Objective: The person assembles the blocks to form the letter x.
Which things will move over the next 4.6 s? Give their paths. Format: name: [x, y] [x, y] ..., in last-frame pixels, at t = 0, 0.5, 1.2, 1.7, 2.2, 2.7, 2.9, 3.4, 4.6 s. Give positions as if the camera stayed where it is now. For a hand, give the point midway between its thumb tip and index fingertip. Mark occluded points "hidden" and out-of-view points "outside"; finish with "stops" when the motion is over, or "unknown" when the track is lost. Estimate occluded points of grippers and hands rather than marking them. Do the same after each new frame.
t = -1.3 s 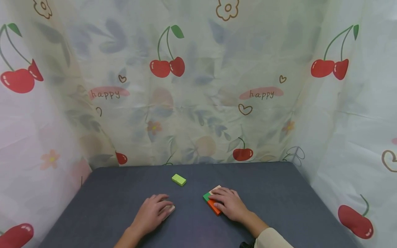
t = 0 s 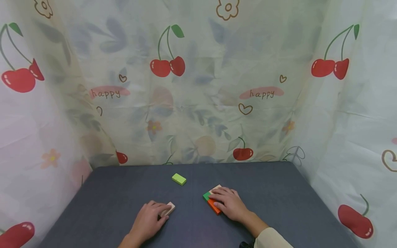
plain wooden rectangular block: [168, 209] [170, 208] [178, 206] [181, 205] [183, 204] [186, 204] [188, 204] [191, 203] [197, 202]
left hand: [172, 209] [173, 208] [181, 205] [183, 204] [185, 203] [189, 203] [190, 203] [193, 202] [199, 201]

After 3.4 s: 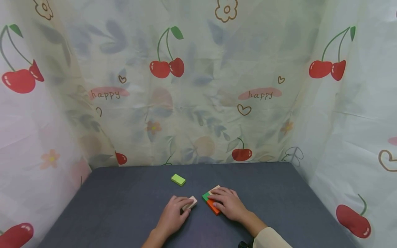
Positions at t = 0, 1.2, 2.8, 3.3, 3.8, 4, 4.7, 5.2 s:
plain wooden rectangular block: [190, 203] [196, 203] stops
left hand: [192, 202] [198, 201] [201, 202] [201, 201] stops

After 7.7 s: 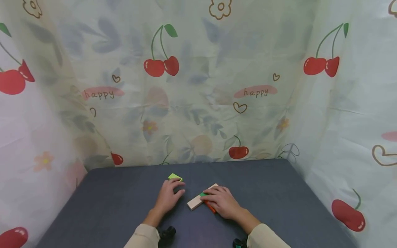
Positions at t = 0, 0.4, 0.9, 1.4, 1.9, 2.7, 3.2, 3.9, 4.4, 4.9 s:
lime green rectangular block: [176, 177] [176, 177] [177, 179] [177, 180] [177, 180] [176, 182] [176, 184] stops
left hand: [186, 185] [182, 182] [180, 181] [181, 179] [181, 181] [180, 183] [179, 183] stops

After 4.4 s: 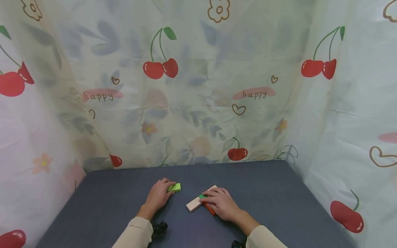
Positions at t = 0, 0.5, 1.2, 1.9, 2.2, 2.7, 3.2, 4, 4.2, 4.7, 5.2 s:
lime green rectangular block: [175, 187] [175, 187] [176, 188] [180, 187] [183, 186] [187, 187] [190, 189] [193, 191] stops
left hand: [176, 186] [176, 186] [177, 186] [182, 184] [184, 184] [187, 184] [191, 186] [193, 188] stops

